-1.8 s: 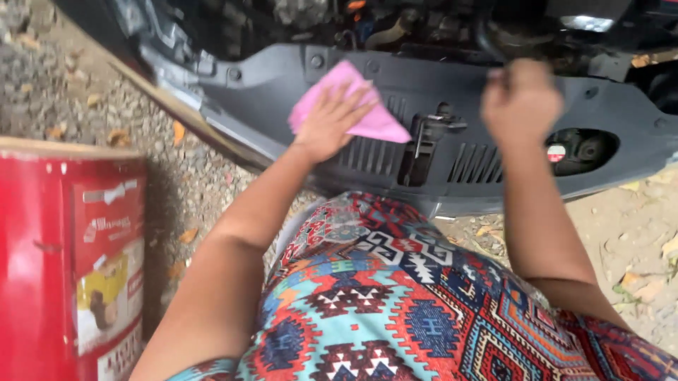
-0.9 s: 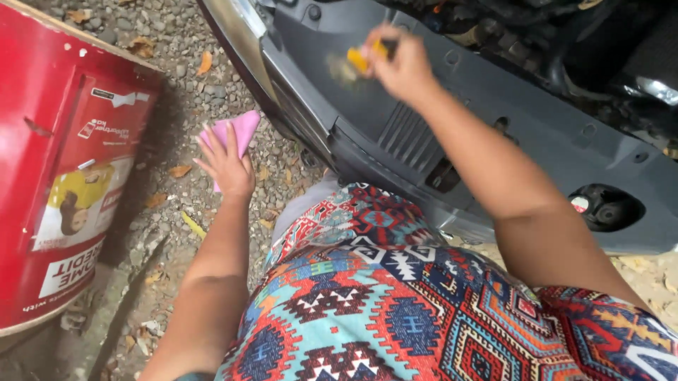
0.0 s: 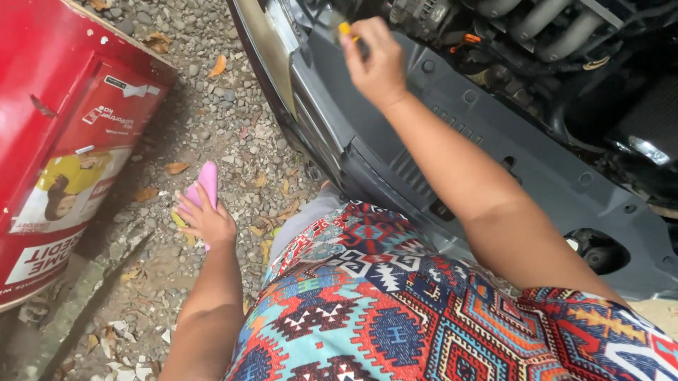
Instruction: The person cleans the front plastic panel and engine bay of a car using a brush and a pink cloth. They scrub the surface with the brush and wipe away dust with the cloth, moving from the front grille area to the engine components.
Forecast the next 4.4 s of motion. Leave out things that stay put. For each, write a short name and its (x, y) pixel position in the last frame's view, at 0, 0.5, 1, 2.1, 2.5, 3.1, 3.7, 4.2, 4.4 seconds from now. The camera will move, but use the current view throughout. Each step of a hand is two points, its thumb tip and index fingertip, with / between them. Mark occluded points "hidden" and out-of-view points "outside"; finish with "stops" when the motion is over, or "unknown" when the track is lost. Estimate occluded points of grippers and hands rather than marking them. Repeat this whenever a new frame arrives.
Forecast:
pink cloth: (203, 190) (203, 201) (200, 191) (197, 197) (206, 183) (229, 190) (398, 49) (400, 37) (398, 40)
yellow-handled paintbrush: (345, 32) (369, 14) (346, 8) outside (341, 74) (355, 72) (555, 159) (582, 19) outside
left hand: (215, 205)/(195, 183) (215, 213)/(194, 194) (212, 201)/(192, 181) (210, 208)/(188, 189) (220, 197)/(200, 180) (239, 200)/(225, 178) (417, 64)/(423, 29) (418, 54)/(412, 16) (416, 52)/(409, 15)
right hand: (349, 37)/(348, 36) (373, 5)/(374, 10) outside outside (341, 78)/(342, 80) (356, 80)/(358, 87) (567, 169)/(565, 169) outside/(610, 7) outside

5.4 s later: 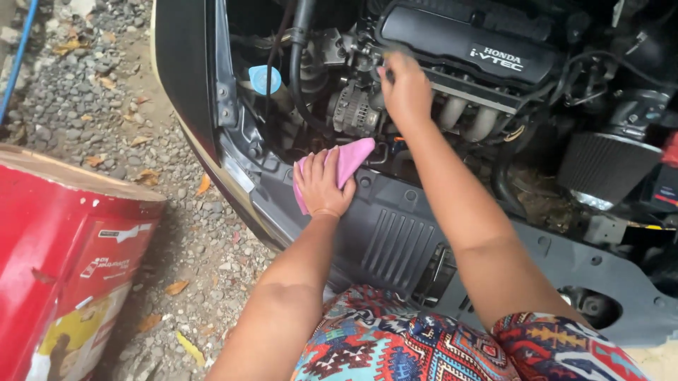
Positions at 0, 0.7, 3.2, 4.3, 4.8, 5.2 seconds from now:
yellow-handled paintbrush: (388, 70) (559, 76) outside hidden (474, 14) (542, 87)
right hand: (383, 70)/(385, 60) (569, 61)/(575, 67) outside outside (483, 10)/(482, 14) (577, 71)/(566, 82)

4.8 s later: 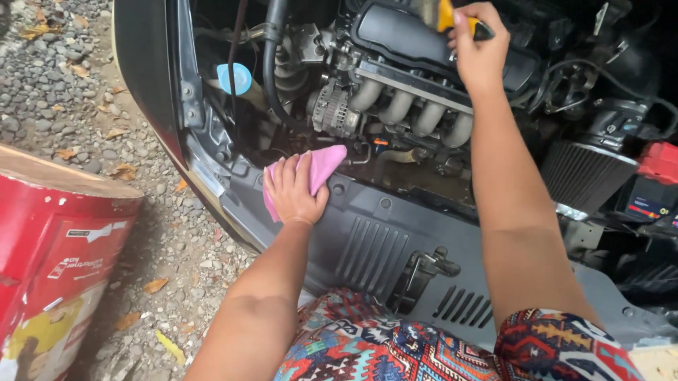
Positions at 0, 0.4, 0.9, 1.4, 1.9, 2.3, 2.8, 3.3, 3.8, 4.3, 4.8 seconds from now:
yellow-handled paintbrush: (450, 17) (519, 97) (414, 90) (451, 146) (445, 162) (422, 154) (407, 136) (427, 132) (392, 117) (407, 123) (415, 128)
right hand: (459, 13)/(459, 17) (553, 82)/(543, 92) (422, 97)/(421, 92) (446, 150)/(445, 152) (444, 163)/(448, 167) (416, 160)/(419, 161) (401, 143)/(405, 148) (424, 141)/(423, 143) (387, 129)/(387, 127) (400, 138)/(403, 134) (407, 142)/(411, 135)

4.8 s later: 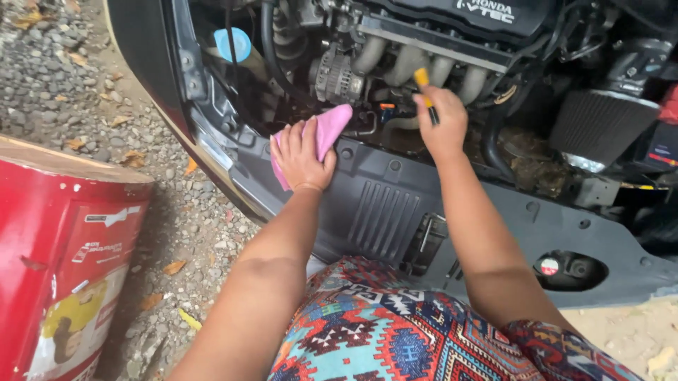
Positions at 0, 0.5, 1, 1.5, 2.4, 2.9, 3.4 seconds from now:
pink cloth: (311, 141) (309, 140) (311, 140) (310, 140) (310, 141) (290, 109) (467, 61)
yellow-handled paintbrush: (423, 81) (344, 86) (421, 59) (478, 104) (523, 97) (512, 118) (530, 119)
left hand: (329, 147)/(315, 121) (329, 147)/(312, 121) (329, 147)/(312, 121) (328, 146)/(317, 119) (329, 147)/(317, 120) (305, 109)/(298, 104) (483, 71)/(466, 50)
right hand: (414, 98)/(419, 90) (339, 99)/(347, 97) (419, 78)/(420, 70) (492, 104)/(490, 106) (551, 103)/(537, 107) (507, 129)/(506, 121) (527, 132)/(524, 123)

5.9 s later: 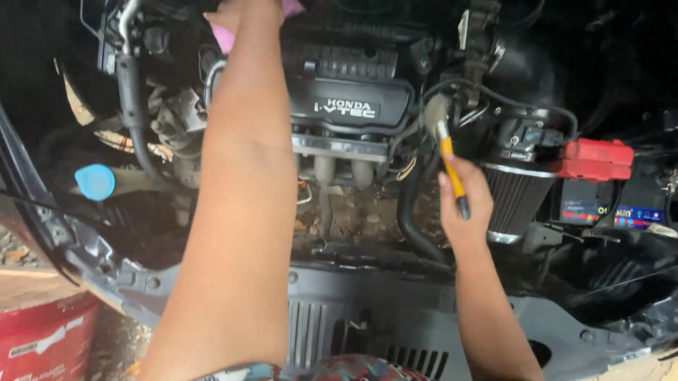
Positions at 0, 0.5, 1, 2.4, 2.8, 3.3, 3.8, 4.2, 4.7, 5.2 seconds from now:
pink cloth: hidden hidden (235, 44) (216, 81) (213, 91) (303, 157) (354, 181) (317, 148) (385, 151) (405, 210)
yellow-handled paintbrush: (448, 153) (442, 145) (437, 145) (430, 157) (430, 154) (414, 176) (431, 194) (435, 215) (460, 268) (467, 269)
right hand: (446, 177)/(448, 159) (436, 166)/(439, 154) (435, 164)/(437, 152) (426, 176)/(428, 159) (426, 176)/(428, 158) (405, 191)/(409, 179) (422, 209)/(427, 195) (430, 230)/(433, 217) (451, 281)/(456, 269) (456, 280)/(464, 268)

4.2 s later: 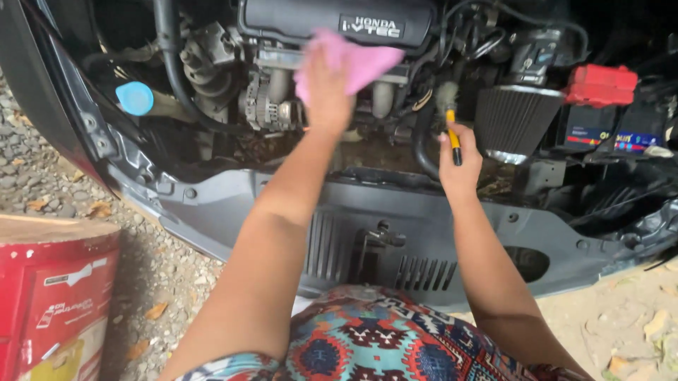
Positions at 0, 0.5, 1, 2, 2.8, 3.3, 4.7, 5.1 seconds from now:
pink cloth: (341, 66) (402, 79) (418, 137) (445, 179) (415, 138) (412, 117) (430, 132) (421, 124)
yellow-handled paintbrush: (451, 123) (471, 175) (478, 175) stops
left hand: (333, 82)/(338, 40) (396, 100)/(418, 75) (420, 150)/(436, 149) (447, 189)/(435, 185) (415, 155)/(435, 151) (429, 140)/(433, 128) (418, 165)/(409, 132) (427, 139)/(422, 140)
right hand: (446, 137)/(449, 126) (463, 187)/(468, 176) (468, 185)/(475, 175) stops

